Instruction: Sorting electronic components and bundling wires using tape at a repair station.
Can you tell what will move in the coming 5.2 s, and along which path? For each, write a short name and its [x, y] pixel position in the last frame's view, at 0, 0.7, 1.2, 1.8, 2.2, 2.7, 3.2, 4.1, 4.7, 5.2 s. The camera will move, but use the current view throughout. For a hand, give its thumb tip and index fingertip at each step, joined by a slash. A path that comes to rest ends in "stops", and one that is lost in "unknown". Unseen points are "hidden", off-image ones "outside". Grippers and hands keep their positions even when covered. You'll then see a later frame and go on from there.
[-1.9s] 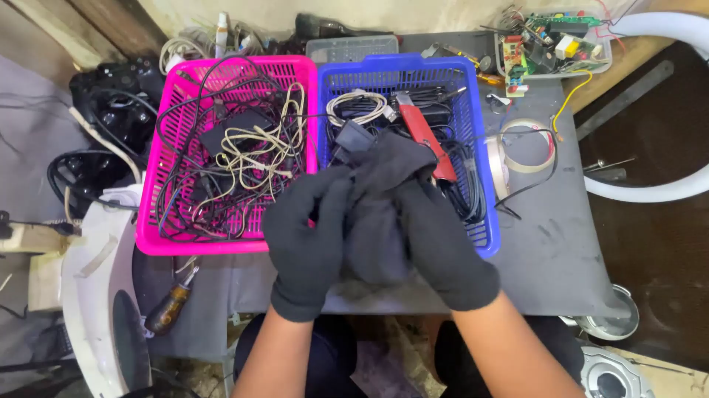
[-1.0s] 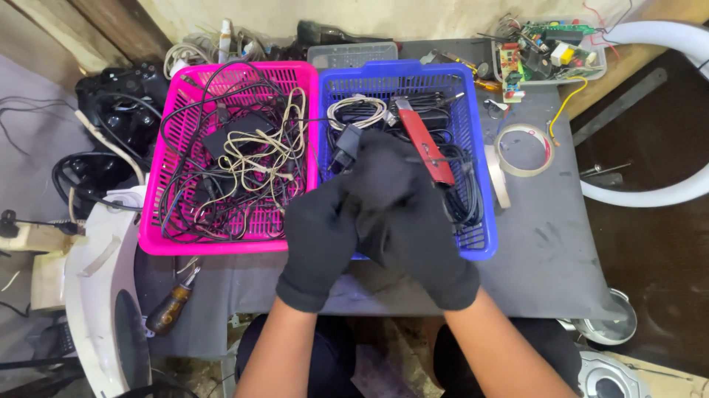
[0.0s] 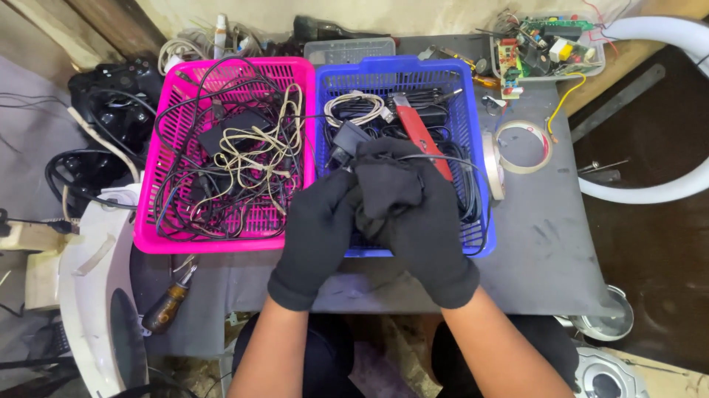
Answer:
dark grey cloth: [385, 190] [397, 183] [434, 167] [412, 181] [449, 164] [395, 184] [396, 189] [385, 182] [388, 179] [396, 178]
left hand: [359, 189]/[368, 187] [356, 185]/[357, 179] [362, 170]/[346, 145] [372, 197]/[382, 205] [369, 186]/[370, 193] [367, 190]/[364, 174] [373, 187]/[366, 161] [362, 178]/[361, 167] [364, 189]/[360, 177] [368, 193]/[365, 185]
right hand: [438, 166]/[419, 143] [392, 170]/[379, 150] [435, 156]/[423, 148] [441, 142]/[417, 134] [442, 156]/[427, 141] [439, 143]/[412, 137] [415, 144]/[384, 149] [432, 148]/[438, 161] [422, 147]/[426, 132] [421, 166]/[414, 156]

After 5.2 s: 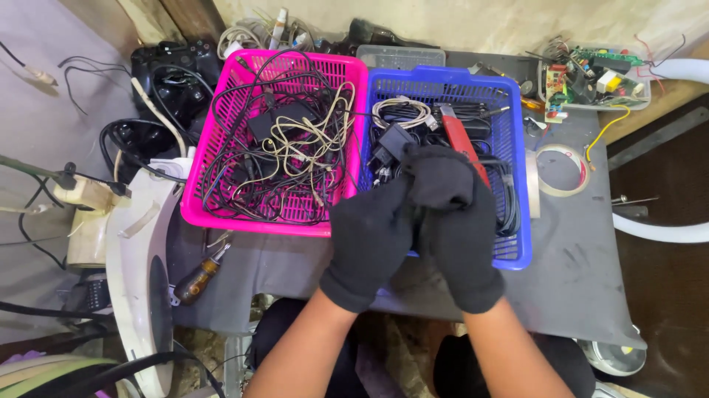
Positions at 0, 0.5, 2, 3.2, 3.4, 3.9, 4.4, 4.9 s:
dark grey cloth: [438, 185] [432, 193] [431, 187] [433, 189] [407, 198] [408, 201] [471, 187] [474, 194]
left hand: [417, 195]/[415, 186] [419, 192]/[411, 183] [400, 189]/[396, 189] [397, 168]/[389, 169] [410, 179]/[394, 184] [310, 136]/[335, 156] [446, 191]/[442, 179] [437, 189]/[435, 178]
right hand: [464, 177]/[457, 166] [438, 158]/[408, 166] [437, 166]/[435, 149] [432, 172]/[433, 152] [425, 181]/[428, 161] [428, 172]/[432, 150] [431, 180]/[437, 156] [427, 183]/[432, 156]

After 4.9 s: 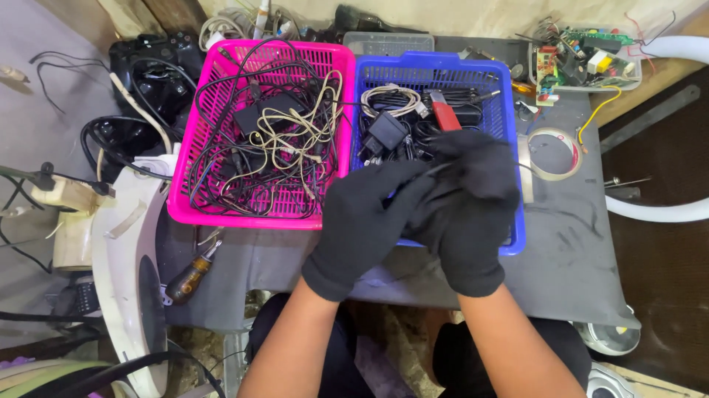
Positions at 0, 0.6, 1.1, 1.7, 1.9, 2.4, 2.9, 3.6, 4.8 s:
dark grey cloth: [465, 182] [483, 174] [486, 175] [462, 176] [434, 191] [433, 194] [431, 199] [424, 186] [413, 184]
left hand: [427, 179]/[425, 168] [407, 173]/[401, 166] [399, 170]/[389, 161] [397, 174]/[400, 169] [392, 184]/[394, 182] [392, 172]/[395, 160] [401, 188]/[403, 179] [380, 190]/[401, 171] [399, 191]/[388, 176]
right hand: [416, 173]/[422, 144] [419, 171]/[426, 141] [422, 173]/[432, 140] [408, 170]/[419, 136] [399, 174]/[411, 139] [397, 182]/[410, 144] [393, 180]/[408, 140] [390, 175]/[407, 131] [378, 187]/[396, 137]

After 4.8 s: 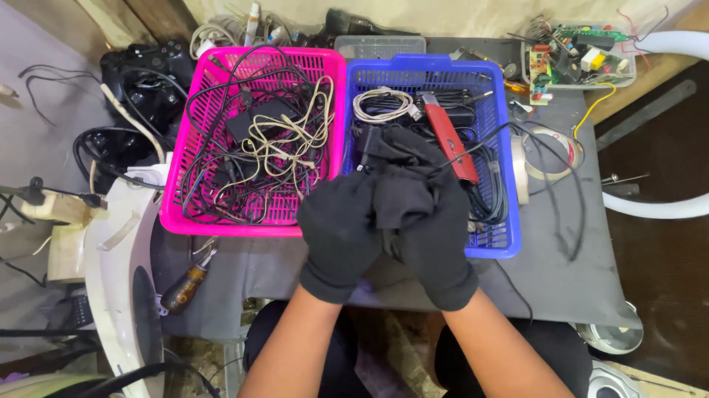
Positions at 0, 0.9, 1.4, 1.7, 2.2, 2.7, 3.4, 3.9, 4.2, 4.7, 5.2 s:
dark grey cloth: [401, 188] [384, 225] [454, 183] [382, 192] [383, 195] [372, 200] [367, 219] stops
black power adapter with cable: [368, 144] [367, 181] [390, 189] [365, 159] [350, 150] [302, 142] [334, 145] [368, 159] [388, 172] [407, 197] [357, 153]
left hand: [389, 194]/[379, 179] [363, 179]/[384, 173] [401, 174]/[405, 146] [374, 145]/[368, 117] [354, 142]/[329, 116] [293, 134]/[274, 112] [325, 136]/[311, 115] [364, 155]/[352, 120] [381, 169]/[379, 130] [409, 214]/[404, 161] [343, 158]/[343, 132]
right hand: [369, 190]/[387, 140] [384, 190]/[404, 134] [388, 186]/[405, 128] [368, 193]/[385, 133] [372, 191]/[391, 129] [378, 200]/[397, 135] [404, 211]/[368, 174] [432, 147]/[425, 98] [452, 136]/[447, 115] [428, 147]/[424, 129] [391, 181]/[379, 174]

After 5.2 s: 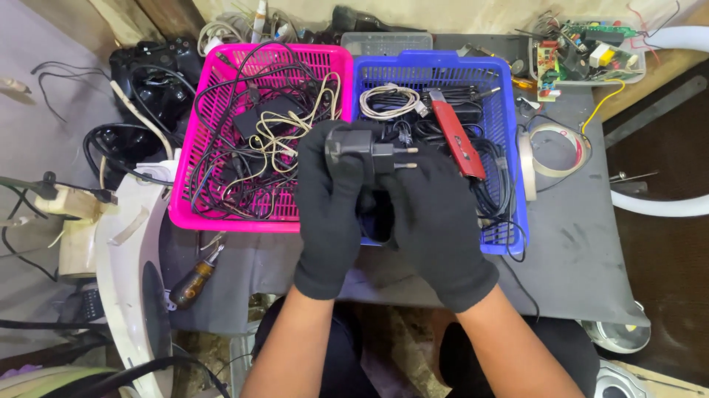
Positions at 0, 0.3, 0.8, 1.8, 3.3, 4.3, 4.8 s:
black power adapter with cable: [361, 153] [369, 153] [339, 141] [410, 189] [342, 158] [315, 135] [390, 173]
left hand: [347, 157]/[347, 132] [373, 153]/[355, 114] [335, 135]/[315, 117] [441, 207]/[432, 153] [328, 141]/[342, 134] [309, 103]/[295, 113] [371, 188]/[386, 146]
right hand: [394, 181]/[383, 173] [400, 181]/[400, 184] [365, 187]/[368, 182] [474, 164]/[422, 166] [379, 191]/[370, 167] [352, 185]/[367, 192] [425, 172]/[411, 226]

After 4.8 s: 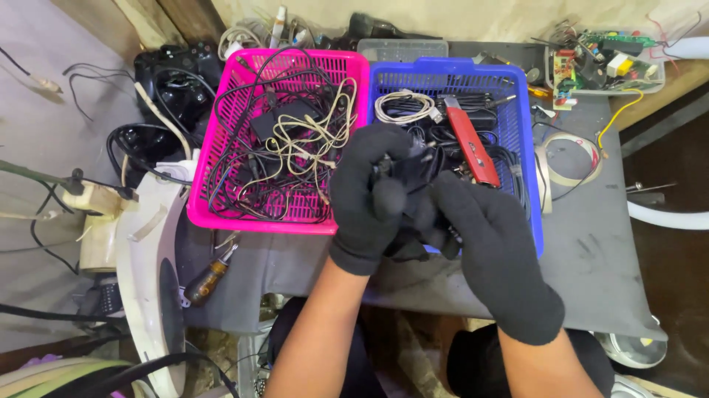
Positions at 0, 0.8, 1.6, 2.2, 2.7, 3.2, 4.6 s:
black power adapter with cable: [408, 177] [408, 205] [401, 191] [362, 176] [354, 150] [328, 152] [421, 171]
roll of pale tape: [544, 180] [544, 180] [544, 180] [544, 180] [544, 180] [544, 180] [539, 161]
left hand: [391, 191]/[404, 151] [422, 203]/[410, 121] [407, 179]/[413, 149] [346, 166]/[349, 148] [344, 133]/[335, 141] [316, 132]/[316, 141] [429, 156]/[422, 147]
right hand: [442, 176]/[427, 230] [436, 165]/[435, 162] [425, 154]/[418, 172] [384, 198]/[393, 215] [389, 203]/[383, 182] [430, 198]/[436, 177] [542, 154]/[531, 160]

